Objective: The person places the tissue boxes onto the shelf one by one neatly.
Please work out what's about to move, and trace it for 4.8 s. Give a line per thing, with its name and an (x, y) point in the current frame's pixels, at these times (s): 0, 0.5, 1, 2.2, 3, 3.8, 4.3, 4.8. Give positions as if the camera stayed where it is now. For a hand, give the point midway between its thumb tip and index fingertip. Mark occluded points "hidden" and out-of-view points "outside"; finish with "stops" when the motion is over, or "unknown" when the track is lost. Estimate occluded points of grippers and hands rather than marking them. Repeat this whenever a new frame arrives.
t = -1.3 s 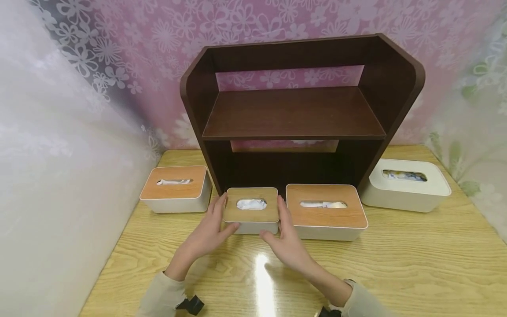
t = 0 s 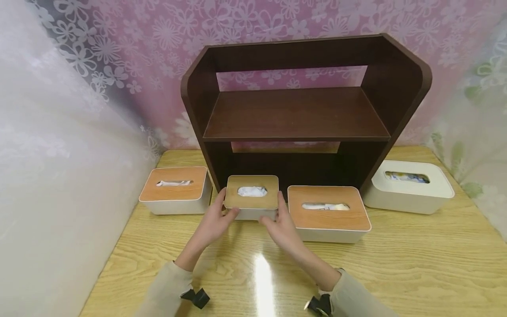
small tissue box with tan wooden lid: (252, 197) (251, 190) (251, 184) (253, 174) (252, 171) stops
left hand: (238, 196) (236, 189) (238, 185) (239, 177) (241, 172) (242, 177) (251, 184) (274, 193)
right hand: (276, 202) (276, 193) (277, 185) (276, 174) (275, 170) (278, 170) (288, 177) (308, 185)

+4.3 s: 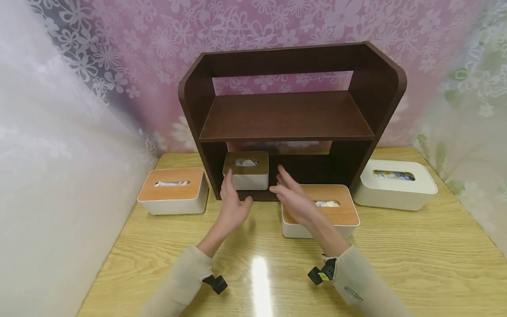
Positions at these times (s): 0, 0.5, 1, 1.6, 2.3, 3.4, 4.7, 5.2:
large tissue box with orange wooden lid: (319, 210) (319, 210) (319, 210) (319, 210) (319, 210) (312, 198) (310, 188) (309, 182)
left hand: (245, 183) (266, 191) (284, 199) (292, 205) (292, 208) (288, 199) stops
right hand: (280, 176) (299, 183) (334, 185) (358, 196) (351, 207) (340, 202) (348, 197) (342, 193)

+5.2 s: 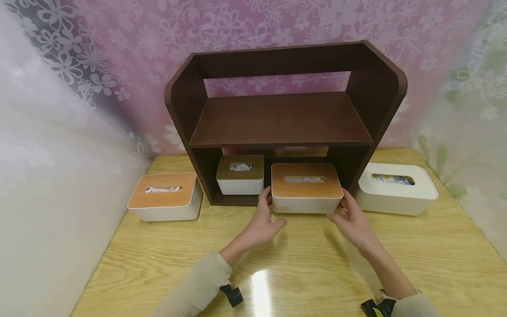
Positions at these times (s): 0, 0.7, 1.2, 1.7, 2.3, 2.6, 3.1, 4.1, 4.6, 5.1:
left hand: (282, 202) (281, 196) (283, 194) (284, 192) (283, 193) (282, 194) (282, 196) (242, 202) (203, 200) (174, 199)
right hand: (339, 198) (337, 194) (338, 189) (338, 188) (340, 191) (341, 193) (340, 195) (283, 206) (255, 211) (229, 215)

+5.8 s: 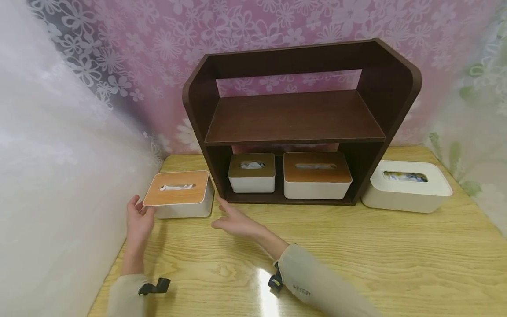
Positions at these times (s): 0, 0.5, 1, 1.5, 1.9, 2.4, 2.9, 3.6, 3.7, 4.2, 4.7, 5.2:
large tissue box with orange wooden lid: (179, 195) (179, 193) (178, 195) (174, 195) (171, 198) (172, 198) (175, 197) (189, 184) (191, 183) (211, 166) (234, 150) (247, 139)
left hand: (151, 200) (161, 200) (161, 201) (158, 203) (153, 208) (156, 214) (155, 216) (164, 208) (165, 205) (180, 194) (199, 177) (211, 165)
right hand: (219, 207) (211, 204) (209, 205) (207, 205) (203, 206) (210, 206) (218, 209) (242, 197) (245, 196) (268, 185) (290, 170) (303, 160)

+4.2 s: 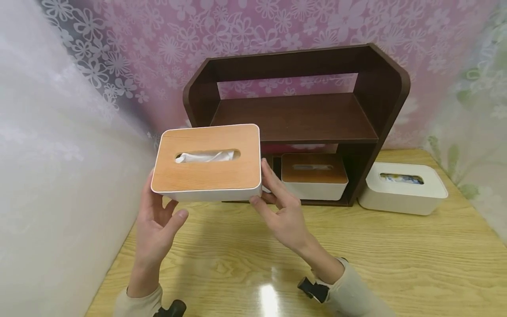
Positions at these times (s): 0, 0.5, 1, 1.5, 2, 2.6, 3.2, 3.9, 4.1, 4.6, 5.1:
large tissue box with orange wooden lid: (208, 163) (230, 148) (242, 138) (245, 133) (246, 127) (247, 123) (246, 119) (245, 113) (245, 111) (246, 106) (246, 102)
left hand: (179, 190) (197, 174) (209, 162) (214, 156) (212, 153) (217, 150) (217, 144) (218, 138) (219, 135) (222, 127) (223, 124)
right hand: (263, 182) (284, 168) (296, 159) (297, 152) (295, 142) (295, 133) (293, 134) (290, 127) (289, 125) (287, 120) (287, 116)

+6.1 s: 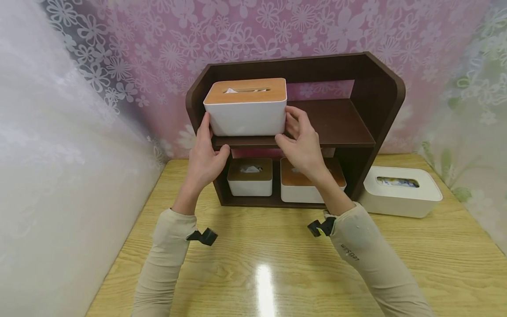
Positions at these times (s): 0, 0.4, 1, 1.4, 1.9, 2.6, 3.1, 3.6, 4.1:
left hand: (223, 128) (223, 129) (225, 137) (226, 149) (227, 161) (231, 168) (295, 194) (368, 212) (388, 209)
right hand: (287, 122) (286, 121) (294, 131) (308, 152) (332, 176) (366, 169) (415, 162) (443, 172) (442, 183)

